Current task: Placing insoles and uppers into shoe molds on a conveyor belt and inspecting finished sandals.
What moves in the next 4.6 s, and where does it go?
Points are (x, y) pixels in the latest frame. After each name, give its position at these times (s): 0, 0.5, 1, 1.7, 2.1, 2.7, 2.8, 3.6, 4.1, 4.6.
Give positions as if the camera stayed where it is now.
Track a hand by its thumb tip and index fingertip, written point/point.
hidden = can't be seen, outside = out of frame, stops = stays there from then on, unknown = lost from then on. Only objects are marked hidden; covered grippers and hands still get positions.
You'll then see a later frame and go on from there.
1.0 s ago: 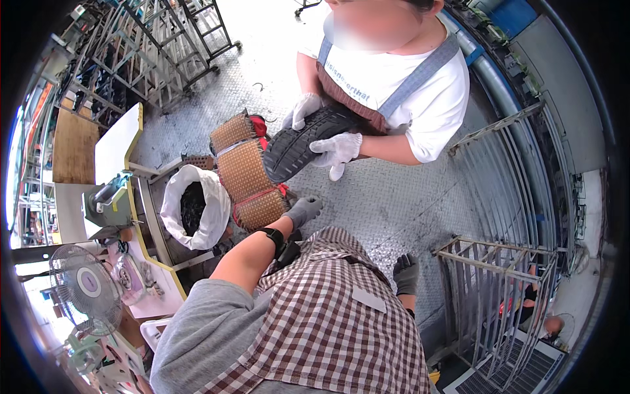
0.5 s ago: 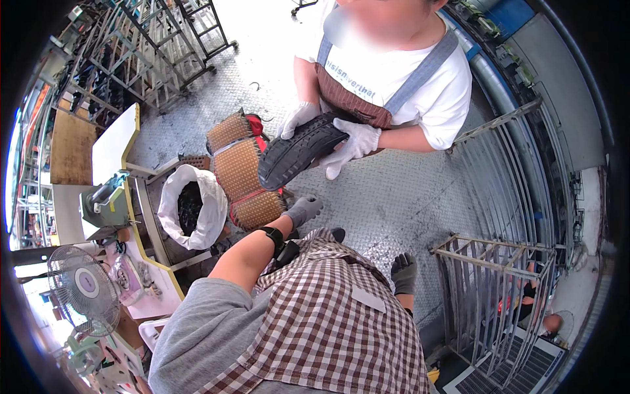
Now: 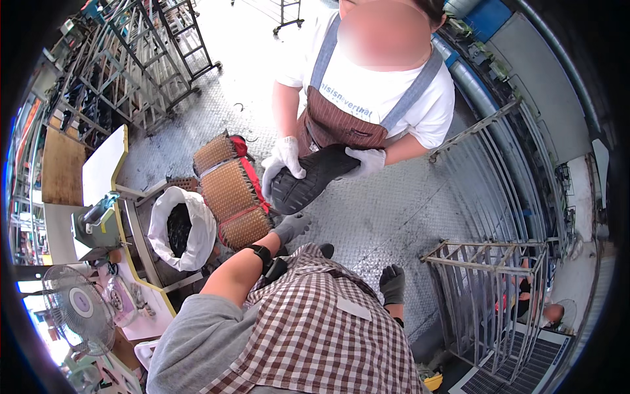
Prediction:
black-soled sandal with brown straps: (311, 177) (311, 177) (311, 177) (298, 191) (308, 212) (411, 223) (416, 227) (414, 224) (407, 232) (409, 224)
left hand: (310, 217)/(310, 223) (312, 227)/(321, 220) (288, 224)/(307, 215) (245, 189)/(260, 178) (285, 205)/(286, 189) (385, 201)/(393, 200) (395, 205)/(403, 202) (414, 208)/(412, 196) (392, 186)/(406, 193) (400, 212)/(407, 201)
right hand: (398, 265)/(393, 263) (401, 266)/(396, 261) (399, 264)/(393, 262) (397, 259)/(392, 259) (403, 218)/(399, 209) (421, 220)/(424, 215) (429, 223)/(430, 217) (421, 226)/(432, 214) (418, 235)/(430, 219) (417, 228)/(434, 212)

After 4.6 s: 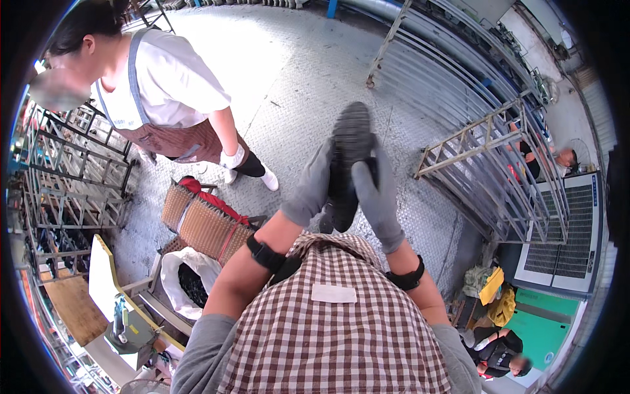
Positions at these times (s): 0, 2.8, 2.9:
black-soled sandal with brown straps: (349, 165) outside outside
left hand: (343, 157)/(345, 142) (164, 5)/(170, 2) (161, 3)/(167, 0)
right hand: (363, 164)/(372, 137) outside outside

